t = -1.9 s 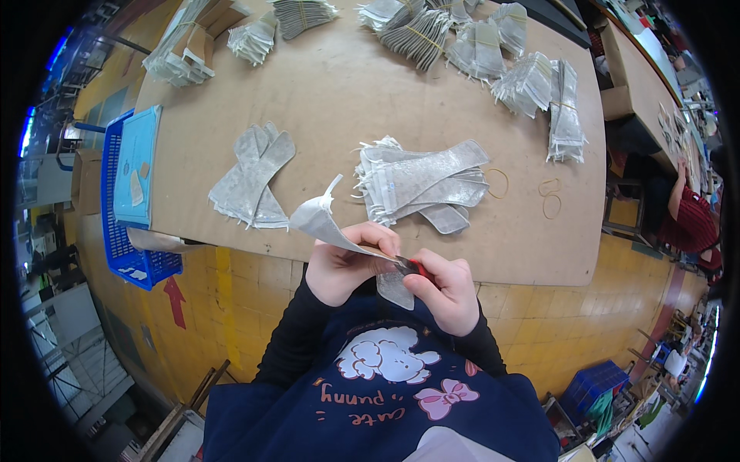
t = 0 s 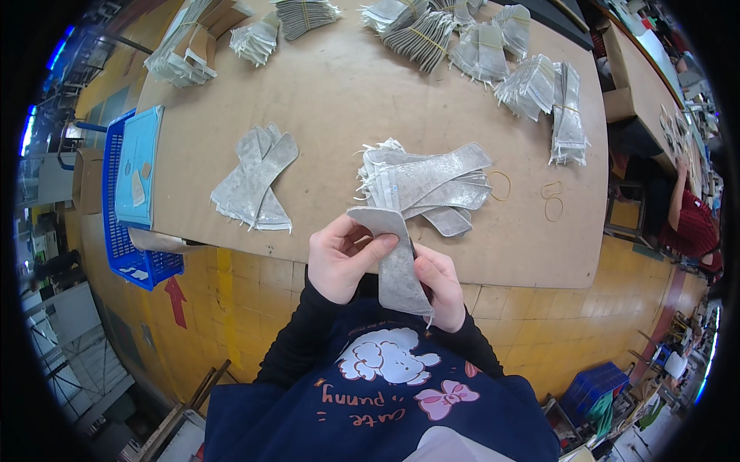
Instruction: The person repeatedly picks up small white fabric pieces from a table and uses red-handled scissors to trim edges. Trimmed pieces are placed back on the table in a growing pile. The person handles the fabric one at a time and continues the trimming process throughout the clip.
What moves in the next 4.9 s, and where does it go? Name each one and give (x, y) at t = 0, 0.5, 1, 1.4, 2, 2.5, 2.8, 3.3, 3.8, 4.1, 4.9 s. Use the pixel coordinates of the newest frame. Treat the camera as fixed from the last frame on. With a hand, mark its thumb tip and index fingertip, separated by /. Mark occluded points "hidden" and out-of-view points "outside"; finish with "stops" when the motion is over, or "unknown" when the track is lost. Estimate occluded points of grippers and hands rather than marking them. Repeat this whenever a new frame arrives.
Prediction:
red-handled thread snips: (417, 259) (419, 257) (415, 257) (416, 252) (421, 250) (421, 258) (483, 234) (511, 234) (479, 250) (457, 241) (431, 225)
silvery white fabric piece: (395, 256) (397, 250) (393, 253) (396, 250) (400, 248) (394, 242) (252, 168) (249, 176) stops
silvery white fabric piece with tan backing: (427, 176) (427, 176) (427, 176) (427, 176) (427, 176) (427, 176) (427, 176) (427, 176) (436, 167) (302, 176) (385, 235)
left hand: (390, 241)/(387, 219) (398, 246)/(394, 220) (394, 250)/(389, 228) (399, 246)/(394, 221) (404, 244)/(402, 216) (392, 233)/(390, 209) (274, 164)/(237, 138) (265, 171)/(220, 141) (431, 185)/(427, 134) (297, 162)/(316, 122) (367, 206)/(411, 215)
right hand: (420, 257)/(390, 256) (422, 253)/(390, 253) (414, 253)/(392, 261) (421, 253)/(386, 243) (423, 251)/(389, 241) (433, 238)/(405, 248) (502, 214)/(476, 228) (535, 216)/(507, 226) (499, 235)/(472, 211) (471, 220)/(460, 187) (421, 227)/(415, 195)

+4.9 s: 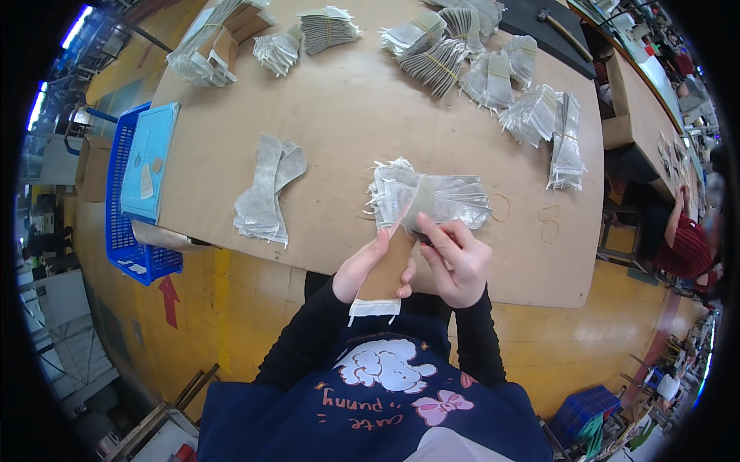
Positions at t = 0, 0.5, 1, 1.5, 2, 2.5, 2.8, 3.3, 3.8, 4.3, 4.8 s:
red-handled thread snips: (435, 244) (436, 244) (482, 248) (459, 245) (435, 275) (403, 274) (421, 273) (453, 263) (481, 257) (506, 266) (467, 265)
silvery white fabric piece with tan backing: (392, 251) (392, 262) (387, 257) (395, 259) (354, 220) (351, 221) (368, 229) (387, 228) (303, 200) (269, 189) (269, 189)
silvery white fabric piece with tan backing: (443, 201) (443, 201) (443, 201) (443, 201) (443, 201) (443, 201) (443, 201) (443, 201) (443, 201) (436, 203) (365, 192)
left hand: (376, 222)/(417, 234) (388, 234)/(416, 257) (374, 229)/(415, 238) (379, 235)/(418, 242) (329, 201)/(373, 198) (323, 202)/(369, 200) (347, 211)/(361, 184) (390, 238)/(382, 202) (300, 206)/(287, 174) (426, 232)/(443, 199) (367, 223)/(339, 164)
right hand: (425, 246)/(422, 215) (420, 253)/(409, 228) (474, 240)/(488, 213) (446, 240)/(457, 212) (418, 275)/(423, 243) (393, 284)/(376, 264) (415, 272)/(413, 246) (435, 266)/(447, 233) (461, 256)/(476, 225) (499, 276)/(513, 244) (459, 274)/(466, 237)

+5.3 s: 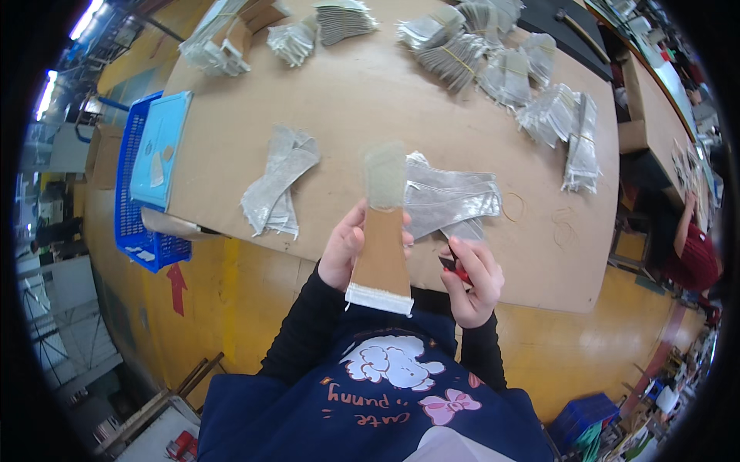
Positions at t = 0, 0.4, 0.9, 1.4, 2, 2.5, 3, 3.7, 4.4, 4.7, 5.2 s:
red-handled thread snips: (459, 270) (458, 248) (454, 252) (458, 254) (461, 253) (492, 255) (479, 266) (446, 286) (497, 258) (485, 259) (489, 261)
silvery white fabric piece with tan backing: (383, 231) (404, 266) (408, 270) (411, 268) (393, 219) (436, 247) (412, 223) (414, 221) (403, 204) (392, 201) (427, 236)
left hand: (350, 231)/(388, 199) (400, 250)/(418, 238) (409, 253)/(427, 253) (408, 254)/(427, 241) (393, 221)/(389, 173) (417, 266)/(428, 240) (422, 238)/(419, 222) (417, 252)/(419, 233) (411, 253)/(401, 199) (390, 221)/(390, 200) (400, 245)/(414, 225)
right hand: (441, 270)/(449, 238) (448, 261)/(432, 235) (444, 265)/(426, 240) (451, 264)/(443, 243) (459, 259)/(458, 225) (469, 254)/(482, 220) (448, 258)/(468, 247) (446, 258)/(420, 265) (520, 243)/(487, 248) (507, 244)/(474, 251) (460, 259)/(462, 241)

